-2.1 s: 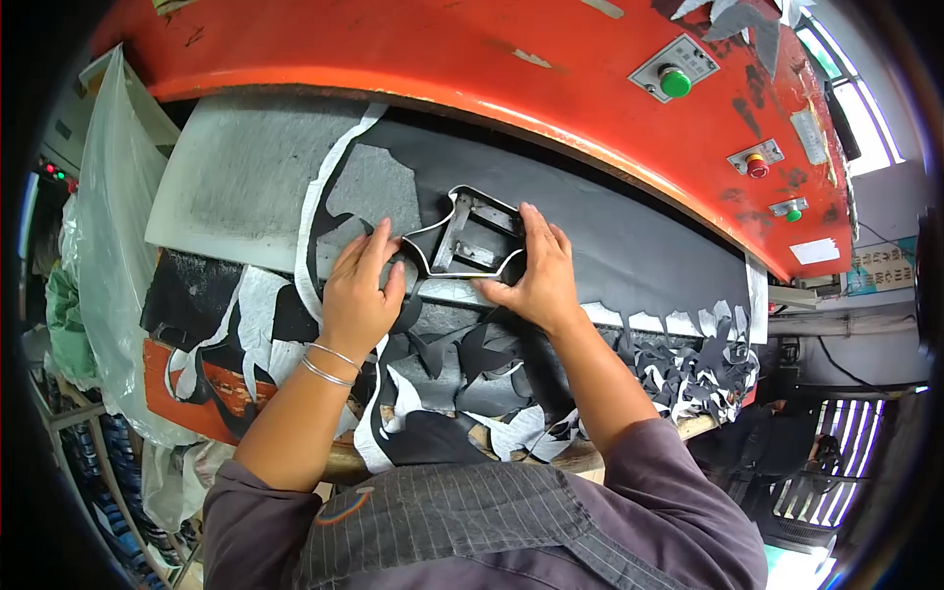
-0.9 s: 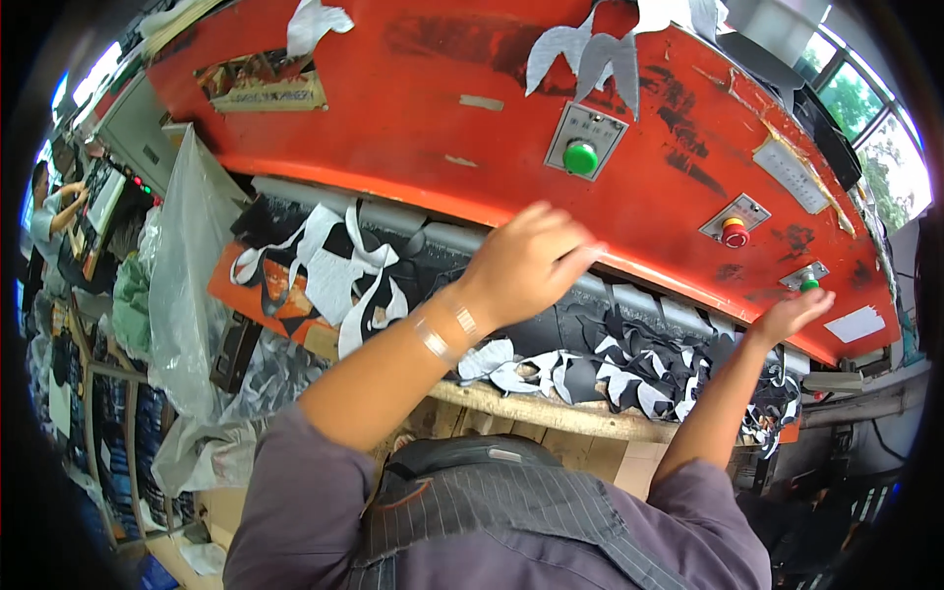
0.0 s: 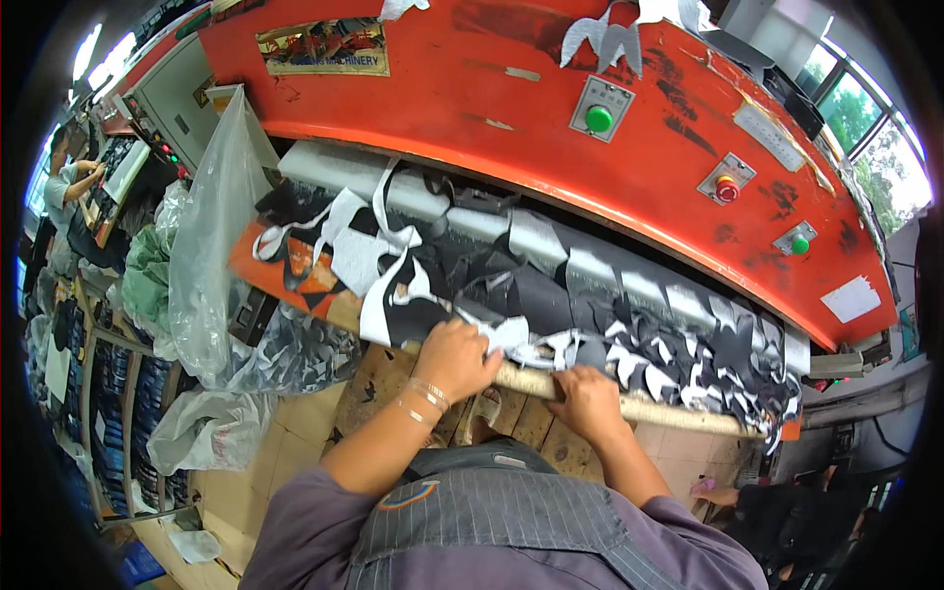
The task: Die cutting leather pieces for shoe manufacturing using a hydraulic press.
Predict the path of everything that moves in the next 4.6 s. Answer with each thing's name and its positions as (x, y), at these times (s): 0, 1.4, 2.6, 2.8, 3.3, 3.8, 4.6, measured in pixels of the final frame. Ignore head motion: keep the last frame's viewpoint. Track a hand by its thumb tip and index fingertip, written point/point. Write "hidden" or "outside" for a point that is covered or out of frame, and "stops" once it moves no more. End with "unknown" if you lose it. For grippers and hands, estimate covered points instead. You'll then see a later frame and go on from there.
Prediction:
metal cutting die: (472, 195) (470, 227) (481, 157) (485, 156) hidden hidden (470, 166)
sliding press table with wooden handle: (524, 273) (502, 230) (502, 230) (502, 230) (502, 230) (528, 274) (535, 287)
cut leather piece with white backing: hidden (437, 296) (420, 267) stops
left hand: (498, 355)/(481, 353) (416, 294)/(416, 284) (456, 213)/(438, 174) (452, 208)/(436, 168) (614, 129)/(597, 132) (484, 373)/(466, 377) (479, 296)/(486, 290)
right hand: (551, 404)/(557, 379) (476, 300)/(479, 277) (504, 214)/(519, 168) (505, 209)/(524, 163) (809, 220)/(829, 238) (495, 414)/(500, 379) (478, 207)/(469, 167)

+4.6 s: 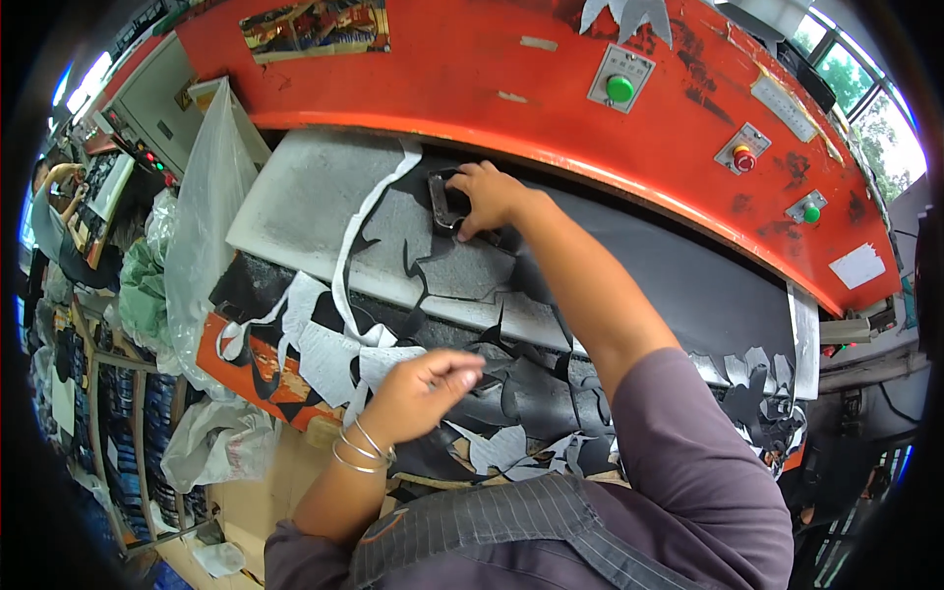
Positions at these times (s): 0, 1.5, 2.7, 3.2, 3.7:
metal cutting die: (450, 201) (556, 264) (602, 291) stops
sliding press table with wooden handle: (494, 307) (494, 307) (494, 307) (494, 307) (531, 331)
left hand: (471, 379)/(478, 363) (500, 291)/(498, 239) (636, 209)/(633, 210) (478, 426)/(461, 427) (484, 449)/(472, 443)
right hand: (465, 238)/(451, 188) (562, 312)/(585, 294) (850, 274)/(850, 274) (521, 470)/(529, 425) (515, 467)/(522, 432)

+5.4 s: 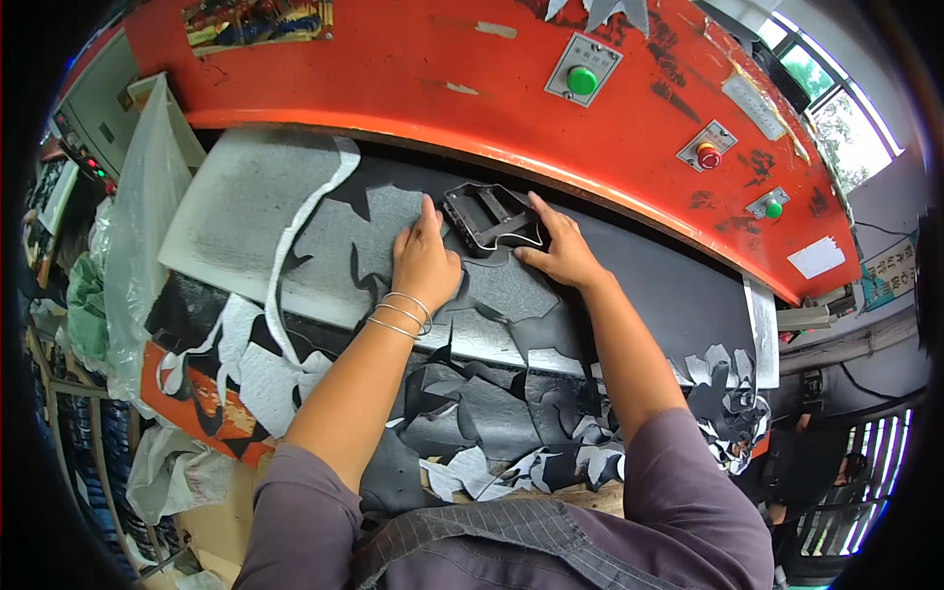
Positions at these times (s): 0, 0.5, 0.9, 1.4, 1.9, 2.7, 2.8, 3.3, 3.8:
metal cutting die: (491, 217) (495, 208) (521, 238) hidden hidden (468, 214) (487, 260) (569, 323) (582, 315)
sliding press table with wooden handle: (479, 324) (479, 324) (479, 324) (479, 324) (463, 339) (522, 352) stops
left hand: (444, 253)/(425, 198) (441, 248)/(420, 191) (515, 194)/(516, 170) (460, 306)/(432, 305) (389, 432)/(368, 374) (423, 286)/(415, 272) (434, 314)/(431, 274) (395, 315)/(395, 282) (518, 328)/(526, 290)
right hand: (517, 257)/(525, 201) (523, 251)/(531, 194) (765, 249)/(757, 233) (707, 331)/(704, 315) (511, 511)/(518, 482) (469, 246)/(481, 205) (487, 283)/(500, 241) (576, 285)/(573, 296) (578, 353)/(610, 322)

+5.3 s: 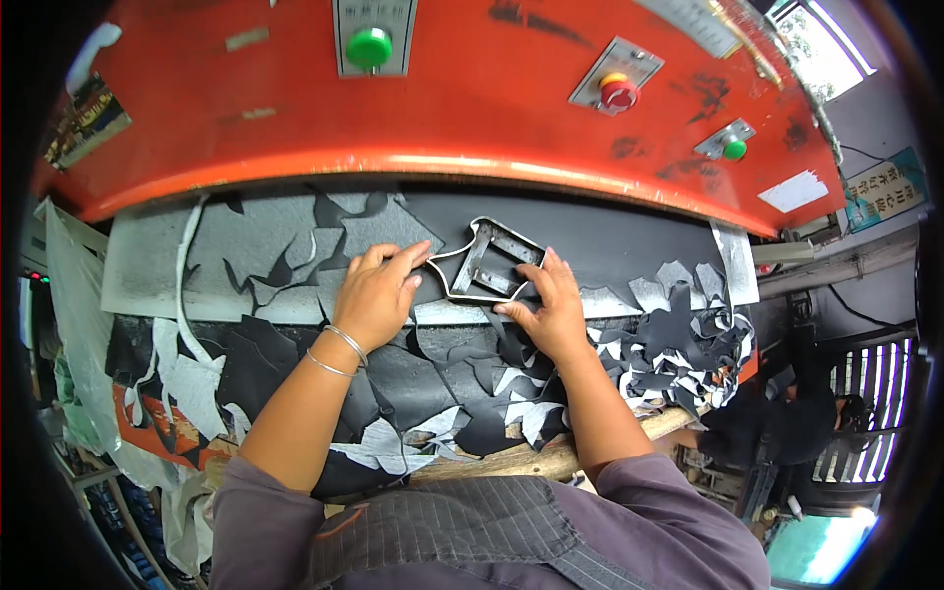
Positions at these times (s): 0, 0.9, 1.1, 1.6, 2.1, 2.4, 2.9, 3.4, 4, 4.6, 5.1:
metal cutting die: (490, 263) hidden hidden (494, 331) (465, 468) (459, 456) (436, 418) (450, 253) (465, 257) (473, 298) (473, 298)
sliding press table with wooden handle: (443, 313) (443, 313) (468, 344) (458, 367) stops
left hand: (415, 281)/(424, 245) (462, 467)/(450, 464) (463, 475)/(452, 474) (482, 470)/(471, 468) (424, 387)/(475, 388) (419, 395)/(428, 384) (393, 392)/(395, 376) (439, 312)/(406, 265) (451, 318)/(417, 272) (398, 242)/(395, 219) (468, 437)/(450, 431)
right hand: (496, 313)/(524, 269) (519, 469)/(519, 414) (497, 491)/(488, 460) (480, 368)/(483, 289) (485, 486)/(446, 454) (465, 478)/(462, 384) (470, 431)/(449, 345) (469, 265)/(472, 194) (498, 274)/(503, 216) (736, 197)/(749, 178) (553, 405)/(564, 365)

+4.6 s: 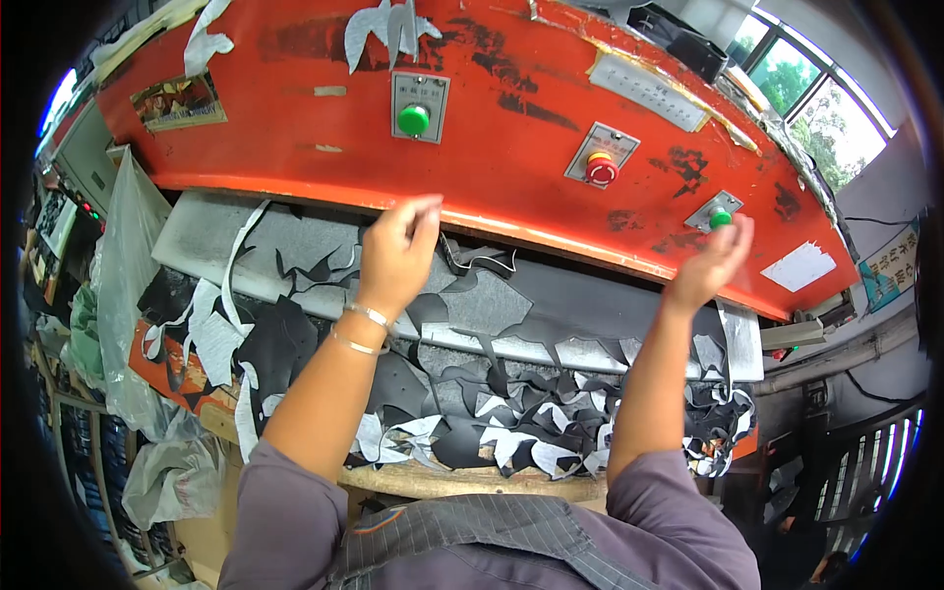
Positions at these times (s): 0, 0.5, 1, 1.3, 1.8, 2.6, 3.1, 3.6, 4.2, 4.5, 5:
metal cutting die: (476, 254) (476, 254) (476, 254) (476, 254) (469, 316) (567, 284) (570, 296) (561, 297) (560, 303) (565, 302) (573, 299)
sliding press table with wooden handle: (457, 336) (457, 336) (461, 346) (441, 326) (526, 334) stops
black cut leather piece: hidden hidden hidden hidden (474, 252) (468, 256) (405, 312) (403, 324) stops
left hand: (432, 218)/(434, 202) (449, 404)/(435, 398) (440, 469)/(440, 453) (464, 464)/(463, 442) (456, 362)/(439, 279) (462, 258)/(433, 225) (396, 301)/(371, 294) (511, 329)/(506, 299) (507, 331)/(509, 317) (517, 329)/(520, 313) (517, 324)/(518, 302)
right hand: (723, 227)/(742, 215) (535, 400)/(552, 365) (472, 472)/(470, 449) (456, 309)/(486, 260) (457, 367)/(465, 317) (587, 322)/(573, 317) (581, 331)/(566, 270) (555, 345)/(575, 290) (556, 349)/(574, 312) (562, 348)/(582, 311) (561, 341)/(591, 316)

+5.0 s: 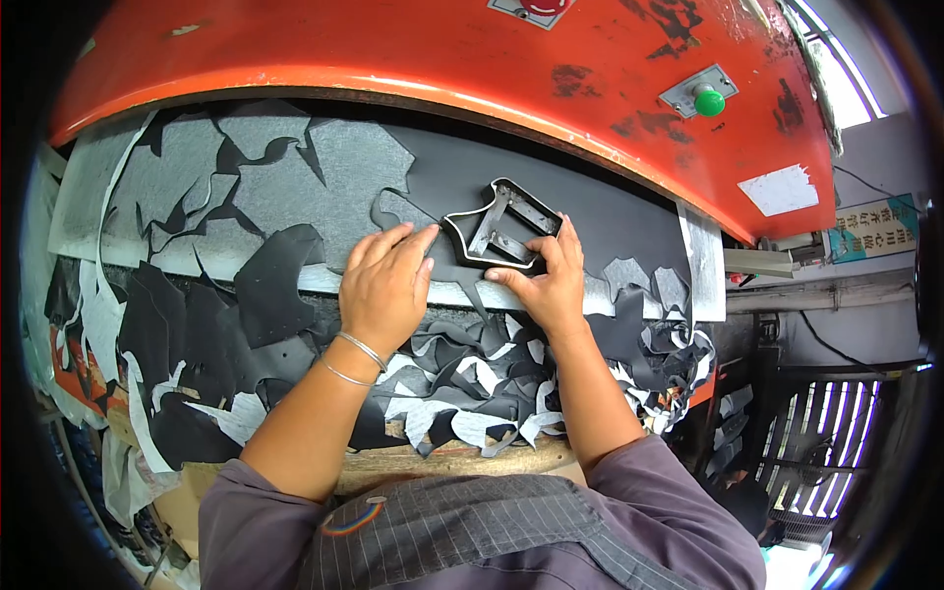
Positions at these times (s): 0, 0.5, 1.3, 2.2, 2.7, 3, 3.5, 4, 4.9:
metal cutting die: (504, 226) (493, 229) (477, 236) (485, 235) (481, 228) (477, 227) (463, 305) (462, 260) (460, 219)
sliding press table with wooden handle: (443, 295) (443, 295) (443, 295) (443, 295) (443, 295) (443, 295) (443, 295) (392, 309) (406, 272)
left hand: (429, 262)/(430, 233) (420, 267)/(421, 241) (416, 276)/(410, 260) (429, 281)/(426, 275) (423, 274)/(423, 256) (421, 273)/(422, 253) (125, 106)/(137, 118) (396, 467)/(393, 438) (404, 281)/(391, 232)
right hand: (491, 277)/(530, 244) (500, 277)/(526, 248) (477, 288)/(505, 235) (475, 292)/(503, 228) (469, 286)/(498, 222) (460, 287)/(494, 219) (776, 172)/(799, 183) (404, 466)/(413, 416) (434, 237)/(451, 222)

